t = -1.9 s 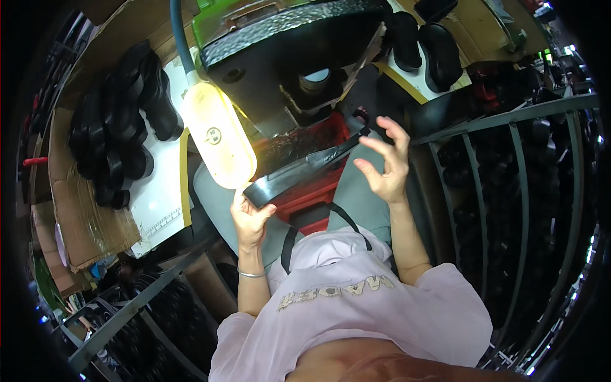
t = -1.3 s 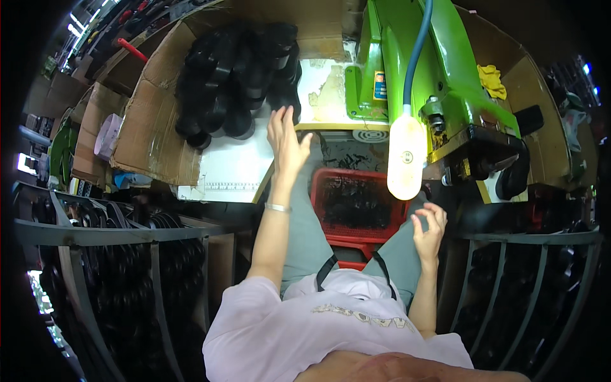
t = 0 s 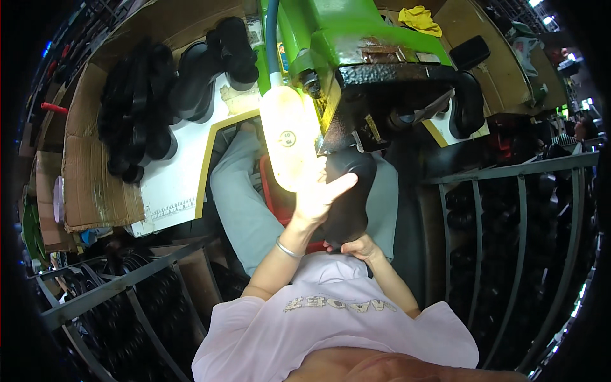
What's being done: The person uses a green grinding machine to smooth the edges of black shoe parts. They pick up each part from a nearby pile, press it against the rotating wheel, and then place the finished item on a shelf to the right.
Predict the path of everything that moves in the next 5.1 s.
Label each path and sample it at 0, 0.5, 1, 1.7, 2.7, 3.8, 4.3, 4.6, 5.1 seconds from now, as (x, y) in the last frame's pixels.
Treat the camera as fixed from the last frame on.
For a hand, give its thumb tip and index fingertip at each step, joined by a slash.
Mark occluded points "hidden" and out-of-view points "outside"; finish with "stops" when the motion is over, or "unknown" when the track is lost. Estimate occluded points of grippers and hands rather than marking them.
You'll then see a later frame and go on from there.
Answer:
black shoe sole: (347, 196) (372, 181) (368, 167) (340, 174) (327, 176) (309, 182) (325, 181) (338, 201) (353, 175)
left hand: (343, 182)/(340, 167) (337, 191)/(328, 173) (331, 200)/(320, 173) (286, 189)/(273, 165) (278, 192)/(257, 166) (308, 188)/(295, 175) (331, 177)/(322, 174) (338, 180)/(334, 171) (324, 181)/(312, 165)
right hand: (340, 254)/(329, 229) (419, 187)/(418, 172) (423, 150)/(423, 138) (397, 153)/(402, 141) (382, 157)/(385, 144) (333, 175)/(339, 159) (328, 191)/(334, 166) (338, 239)/(330, 217) (403, 182)/(404, 165)

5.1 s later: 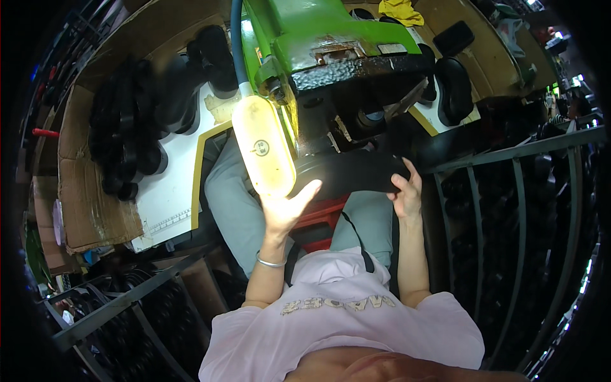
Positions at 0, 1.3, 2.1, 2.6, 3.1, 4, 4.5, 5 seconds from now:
black shoe sole: (344, 173) (357, 162) (329, 169) (320, 170) (293, 194) (310, 171) (432, 62) (415, 63)
left hand: (314, 182)/(300, 166) (323, 177)/(307, 161) (304, 189)/(284, 175) (294, 179)/(279, 164) (265, 200)/(251, 196) (308, 199)/(295, 180) (319, 153)/(317, 157) (272, 117)/(268, 114)
right hand: (395, 175)/(395, 158) (398, 161)/(409, 132) (357, 174)/(369, 141) (349, 173)/(361, 144) (304, 194)/(326, 153) (311, 190)/(334, 154) (444, 89)/(457, 78) (416, 103)/(419, 89)

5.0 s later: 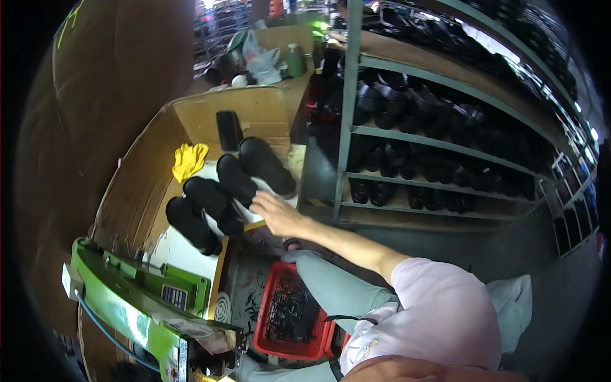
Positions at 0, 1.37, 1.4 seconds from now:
left hand: (221, 321)/(218, 322) (300, 339)/(291, 334) (301, 339)/(290, 334)
right hand: (265, 215)/(254, 207) (332, 338)/(319, 336) (333, 337)/(320, 335)

